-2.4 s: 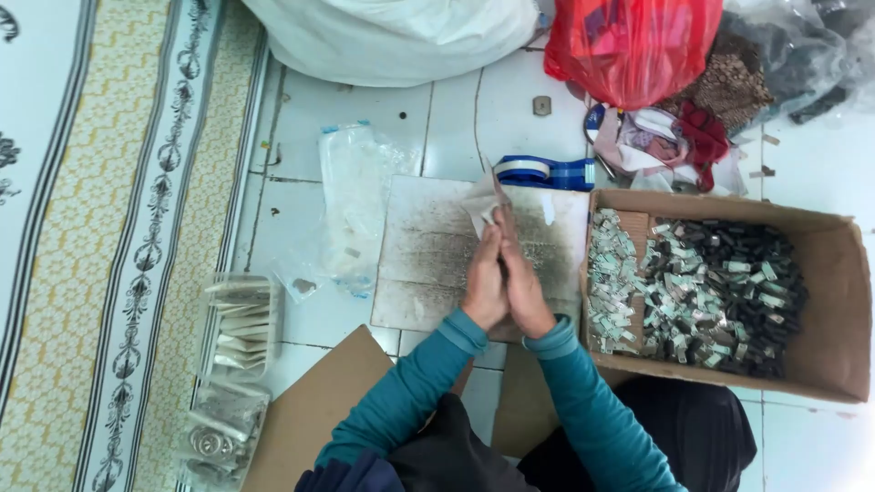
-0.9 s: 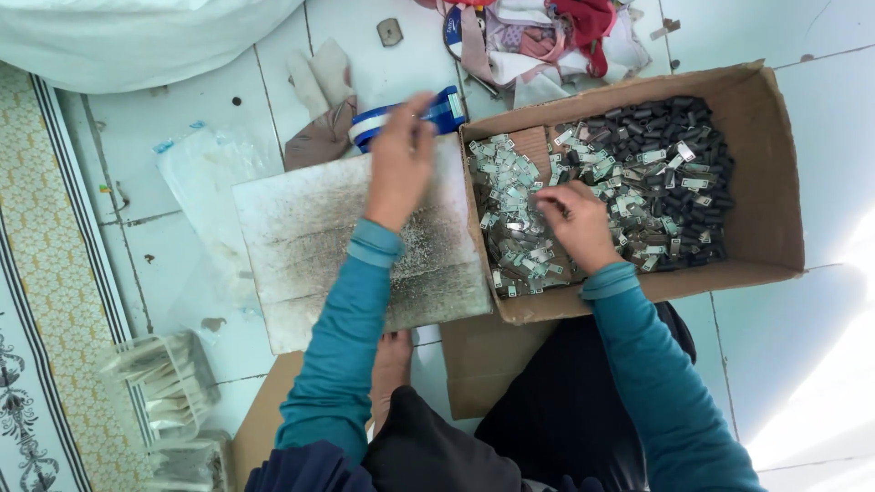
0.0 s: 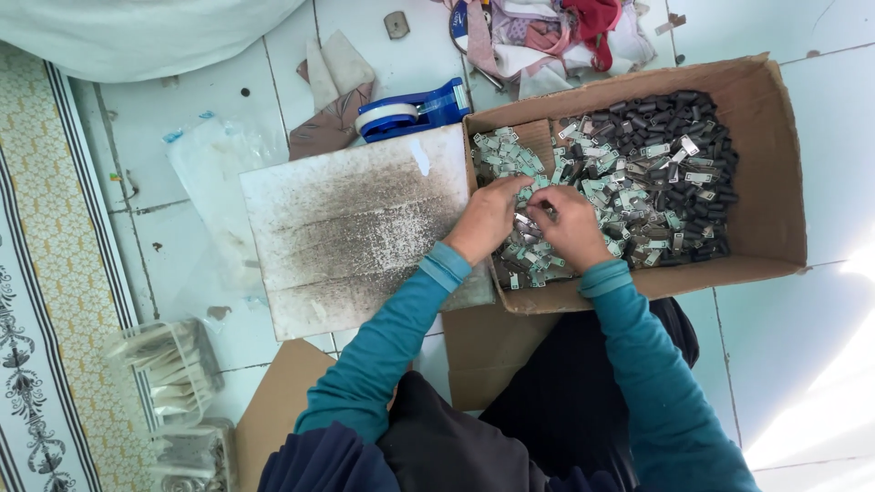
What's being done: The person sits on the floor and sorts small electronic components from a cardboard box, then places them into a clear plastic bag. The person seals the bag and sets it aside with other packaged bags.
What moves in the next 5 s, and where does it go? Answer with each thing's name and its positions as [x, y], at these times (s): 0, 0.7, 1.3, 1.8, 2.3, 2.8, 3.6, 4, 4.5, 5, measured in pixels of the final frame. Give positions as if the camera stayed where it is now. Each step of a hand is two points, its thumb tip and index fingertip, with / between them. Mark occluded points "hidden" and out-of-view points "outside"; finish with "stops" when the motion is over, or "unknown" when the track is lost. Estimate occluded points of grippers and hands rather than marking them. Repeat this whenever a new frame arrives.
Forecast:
small metal tab: [526, 208] [401, 209] [398, 221] [398, 221] [398, 221] hidden hidden hidden hidden hidden
small metal tab: hidden hidden hidden hidden [539, 203] [413, 210] [404, 218] hidden hidden hidden
left hand: [508, 199]/[533, 180] [374, 234]/[371, 208] [526, 230]/[533, 231] [515, 225]/[517, 228] [526, 215]/[521, 216] [379, 229]/[377, 221] [517, 192]/[522, 167] [516, 220]/[510, 231] [511, 229]/[509, 234] [523, 198]/[530, 184]
right hand: [528, 207]/[528, 202] [383, 212]/[377, 198] [529, 238]/[532, 230] [532, 231]/[536, 227] [533, 201]/[527, 191] [404, 212]/[390, 197] [545, 209]/[548, 181] [544, 236]/[535, 238] [533, 212]/[544, 199] [548, 194]/[547, 189]

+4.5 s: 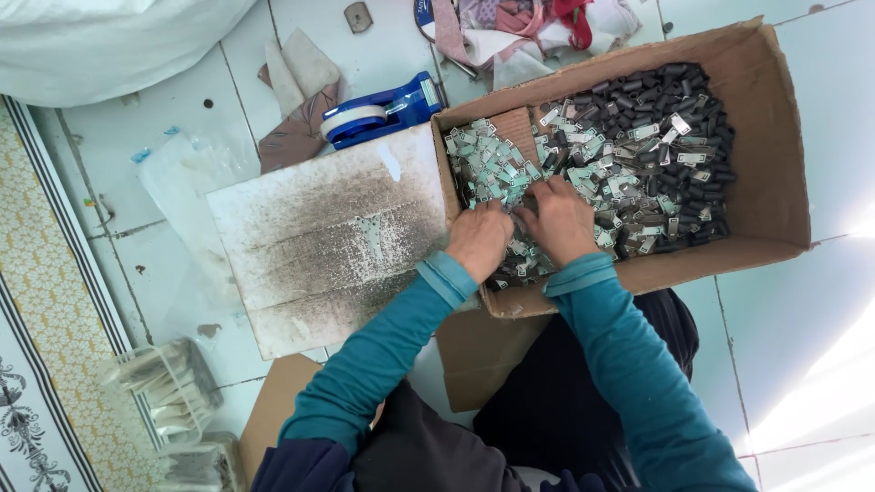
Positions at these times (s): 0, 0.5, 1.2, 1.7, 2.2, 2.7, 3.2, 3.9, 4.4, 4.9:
small metal tab: hidden [518, 195] [477, 197] [355, 247] hidden hidden hidden hidden hidden hidden
small metal tab: hidden hidden hidden hidden hidden [521, 182] [365, 241] hidden hidden hidden
left hand: [496, 233]/[494, 237] [504, 202]/[511, 186] [476, 207]/[480, 192] [331, 234]/[322, 210] [499, 168]/[502, 170] [504, 187]/[510, 182] [360, 266]/[353, 238] [507, 237]/[511, 225] [506, 229]/[513, 213] [501, 224]/[516, 213]
right hand: [518, 213]/[529, 198] [528, 197]/[526, 192] [481, 197]/[483, 187] [384, 209]/[375, 200] [520, 195]/[529, 190] [523, 187]/[523, 182] [379, 237]/[368, 223] [541, 223]/[538, 213] [535, 226]/[537, 213] [533, 226]/[535, 219]

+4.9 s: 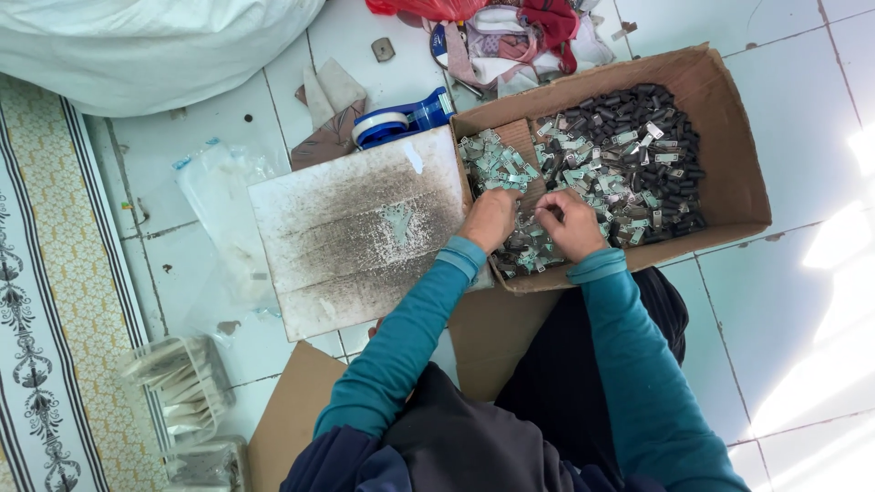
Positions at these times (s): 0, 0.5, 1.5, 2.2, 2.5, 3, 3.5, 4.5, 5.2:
small metal tab: hidden [506, 198] [403, 222] hidden hidden hidden hidden hidden hidden
small metal tab: hidden hidden hidden hidden hidden [496, 193] [400, 210] hidden hidden
left hand: [509, 208]/[522, 199] [499, 215]/[502, 197] [518, 220]/[521, 217] [505, 226]/[504, 228] [511, 217]/[515, 211] [492, 202]/[495, 195] [404, 216]/[399, 192] [479, 124]/[488, 120] [476, 126]/[488, 120]
right hand: [537, 211]/[538, 206] [507, 194]/[505, 181] [545, 222]/[541, 212] [542, 238]/[540, 231] [540, 220]/[541, 214] [502, 184]/[499, 177] [439, 182]/[429, 173] [503, 209]/[496, 196] [492, 187]/[494, 176]

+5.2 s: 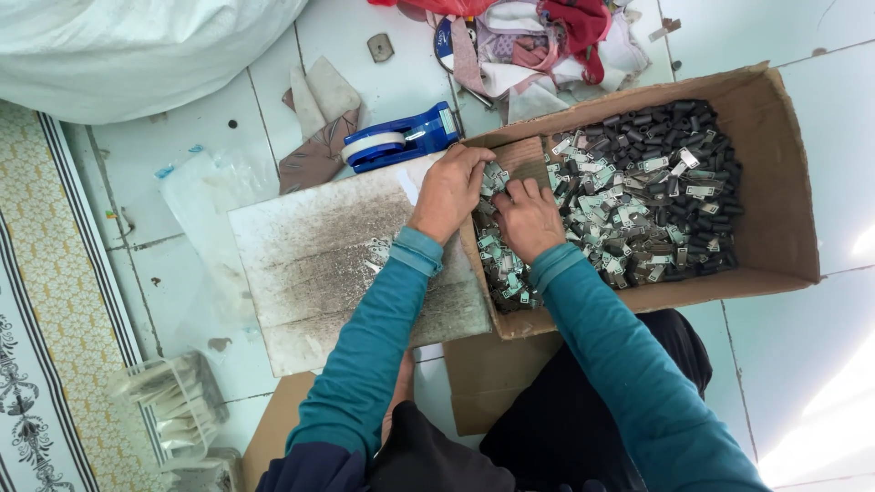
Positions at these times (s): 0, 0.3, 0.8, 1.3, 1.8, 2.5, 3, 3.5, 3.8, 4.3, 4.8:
small metal tab: hidden [512, 208] [420, 252] hidden hidden hidden hidden hidden hidden hidden hidden
bunch of small metal tabs: hidden hidden hidden hidden hidden hidden [528, 232] [546, 219] [548, 226] [541, 219] [536, 219]
left hand: [480, 163]/[494, 156] [486, 177]/[498, 166] [411, 251]/[412, 235] [420, 244]/[428, 228] [491, 186]/[502, 162] [477, 175]/[488, 153] [486, 193]/[498, 172] [495, 232]/[507, 212] [498, 234]/[510, 221] [515, 216]/[502, 167] [527, 232]/[523, 185]
right hand: [498, 215]/[500, 202] [515, 215]/[517, 207] [425, 260]/[423, 249] [491, 225]/[483, 217] [497, 203]/[499, 177] [514, 247]/[507, 249] [531, 235]/[518, 230] [553, 220]/[540, 207] [561, 219]/[543, 209] [547, 219]/[533, 210] [544, 219]/[531, 210]

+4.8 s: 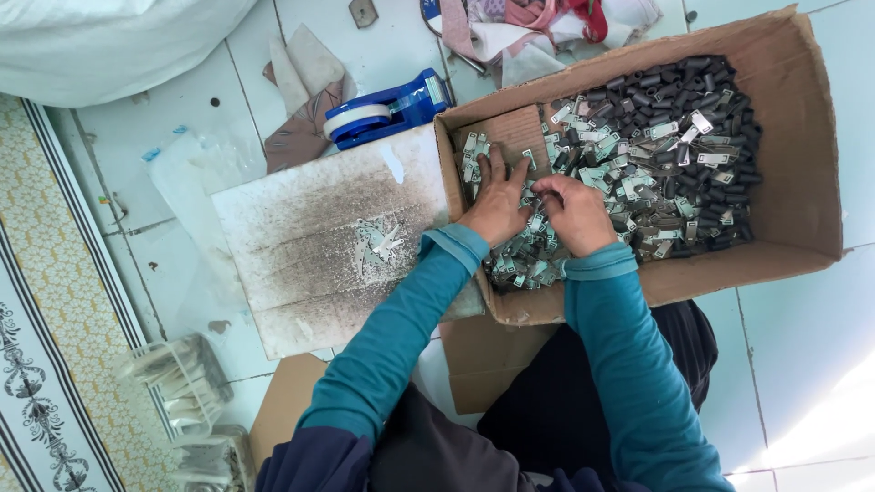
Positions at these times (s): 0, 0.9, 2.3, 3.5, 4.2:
bunch of small metal tabs: [539, 195] [536, 196] [530, 169] [394, 234] [375, 236]
left hand: [529, 210]/[525, 159] [511, 188]/[521, 141] [519, 185]/[521, 141] [391, 268]/[368, 232] [487, 203]/[506, 182]
right hand: [547, 195]/[533, 186] [543, 196]/[533, 187] [539, 179]/[532, 160] [377, 245]/[370, 226] [506, 254]/[500, 225]

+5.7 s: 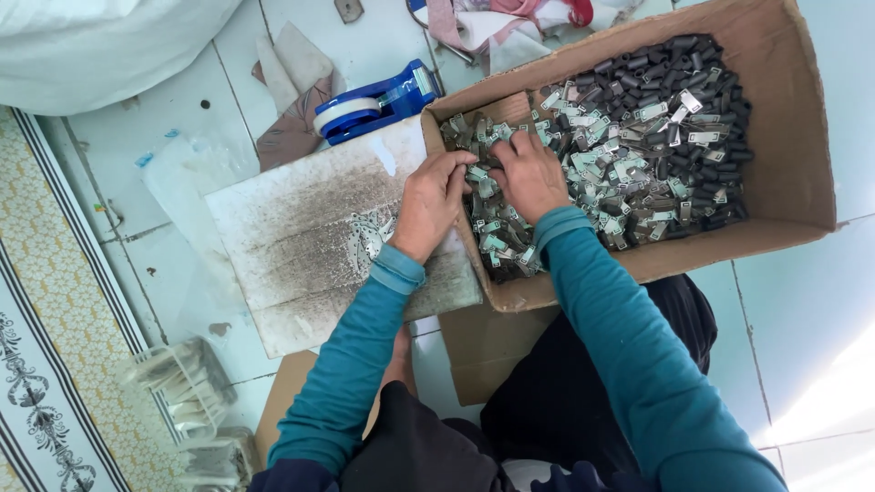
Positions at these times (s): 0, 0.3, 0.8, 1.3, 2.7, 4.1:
left hand: [461, 169]/[476, 158] [460, 166]/[474, 156] [459, 166]/[474, 157] [456, 167]/[472, 158] [456, 167]/[472, 156] [426, 222]/[425, 212]
right hand: [492, 173]/[498, 155] [481, 232]/[485, 195] [498, 182]/[497, 162] [483, 192]/[491, 168] [486, 194]/[497, 153] [443, 225]/[441, 220]

